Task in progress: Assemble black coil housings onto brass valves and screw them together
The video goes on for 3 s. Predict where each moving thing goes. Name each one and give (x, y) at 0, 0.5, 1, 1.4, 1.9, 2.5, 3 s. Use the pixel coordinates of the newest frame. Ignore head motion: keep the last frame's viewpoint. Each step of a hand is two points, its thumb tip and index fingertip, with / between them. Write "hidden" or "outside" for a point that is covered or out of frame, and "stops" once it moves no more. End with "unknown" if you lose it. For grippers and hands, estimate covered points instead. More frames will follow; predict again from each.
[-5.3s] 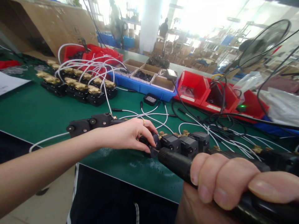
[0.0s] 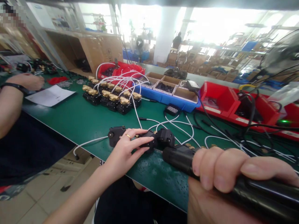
black electric screwdriver: (229, 182) (216, 171) (210, 169) (209, 169) (206, 173) (200, 180) (174, 173)
valve with black housing: (117, 136) (117, 136) (117, 136) (117, 136) (117, 136) (125, 152) (125, 150)
left hand: (145, 145)/(152, 139) (145, 144)/(150, 139) (144, 143)/(150, 139) (144, 144)/(149, 139) (124, 148)/(123, 125) (125, 157)/(132, 140) (127, 156)/(132, 152)

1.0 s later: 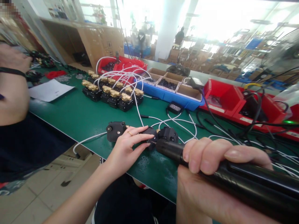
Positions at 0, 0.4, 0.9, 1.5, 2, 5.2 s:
black electric screwdriver: (224, 173) (224, 173) (221, 176) (216, 182) (194, 175) (219, 97)
valve with black housing: (167, 136) (167, 136) (167, 136) (167, 136) (167, 136) (182, 153)
valve with black housing: (116, 131) (116, 131) (116, 131) (127, 151) (127, 149) hidden
left hand: (147, 142)/(153, 137) (147, 142)/(152, 138) (126, 146)/(125, 123) (127, 156)/(135, 138) (130, 155)/(134, 150) unknown
right hand: (251, 173)/(235, 165) (255, 172)/(221, 162) unknown

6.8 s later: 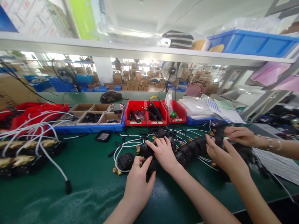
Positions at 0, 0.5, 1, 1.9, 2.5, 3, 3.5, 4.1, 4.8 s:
valve with black housing: (125, 162) (126, 165) (135, 160) (148, 152) (149, 148) (146, 148) hidden hidden hidden
valve with black housing: (149, 168) hidden hidden (164, 166) (164, 163) (161, 164) hidden hidden hidden
cluster of black-housed valves: (171, 148) (149, 154) (157, 150) (167, 145) (169, 143) (167, 142) stops
bunch of brass valves with cables: (16, 167) (16, 167) (16, 167) (16, 167) (16, 167) (16, 167) (16, 167) (21, 172) (17, 170)
left hand: (152, 172)/(152, 158) (88, 196)/(92, 194) (86, 202)/(88, 188) (150, 160)/(149, 136) (151, 156)/(150, 134) (142, 162)/(143, 141) outside outside outside
right hand: (155, 149)/(148, 141) (119, 172)/(114, 166) unknown

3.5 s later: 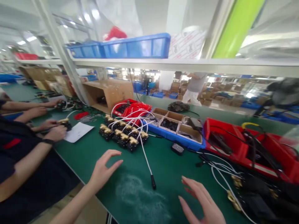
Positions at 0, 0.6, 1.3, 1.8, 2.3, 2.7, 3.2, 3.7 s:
bunch of brass valves with cables: (119, 138) (123, 140) (122, 138) (120, 137) (121, 138) (122, 146) (135, 166) (156, 186)
left hand: (122, 159)/(120, 155) (109, 135)/(111, 129) (117, 134)/(118, 132) (116, 135)/(120, 128) (118, 134)/(122, 131) (120, 140)/(123, 138) (132, 160)/(136, 155) (152, 179)/(153, 173)

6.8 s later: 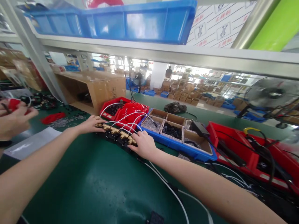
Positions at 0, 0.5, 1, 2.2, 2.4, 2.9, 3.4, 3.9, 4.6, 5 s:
row of brass valves with cables: (118, 135) (119, 136) (118, 136) (160, 179) (173, 186) (187, 199) (198, 203) (202, 205) (209, 204) (212, 208)
left hand: (105, 130)/(106, 123) (107, 132)/(108, 125) (108, 131)/(111, 126) (144, 169)/(146, 159) (157, 176)/(158, 166) (170, 191)/(171, 177) (179, 197)/(181, 179) (185, 199)/(181, 177) (175, 176)/(155, 162) (176, 181)/(158, 171)
right hand: (130, 145)/(134, 138) (131, 148)/(135, 141) (128, 143)/(131, 138) (186, 196)/(186, 184) (202, 202)/(201, 190) (224, 211)/(210, 198) (241, 220)/(224, 211) outside/(225, 205) outside/(241, 196) outside/(233, 212)

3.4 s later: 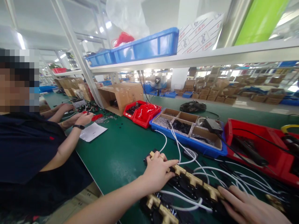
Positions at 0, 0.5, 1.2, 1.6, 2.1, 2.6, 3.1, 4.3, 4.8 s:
brass valve on black housing: (152, 204) (152, 204) (152, 204) (152, 204) (152, 204) (152, 204) (153, 193) (153, 200) (153, 200)
row of brass valves with cables: (189, 180) (192, 181) (197, 180) (200, 184) (201, 186) (199, 197) stops
left hand: (174, 173)/(178, 162) (175, 172)/(178, 159) (169, 156)/(160, 149) (170, 159)/(161, 155) (159, 156)/(157, 145) (171, 178)/(174, 173) (153, 196)/(155, 186) outside outside
right hand: (229, 201)/(217, 194) (231, 214)/(221, 191) (253, 214)/(239, 186) (240, 215)/(227, 196) (237, 208)/(224, 174) (189, 177)/(181, 162) outside outside outside

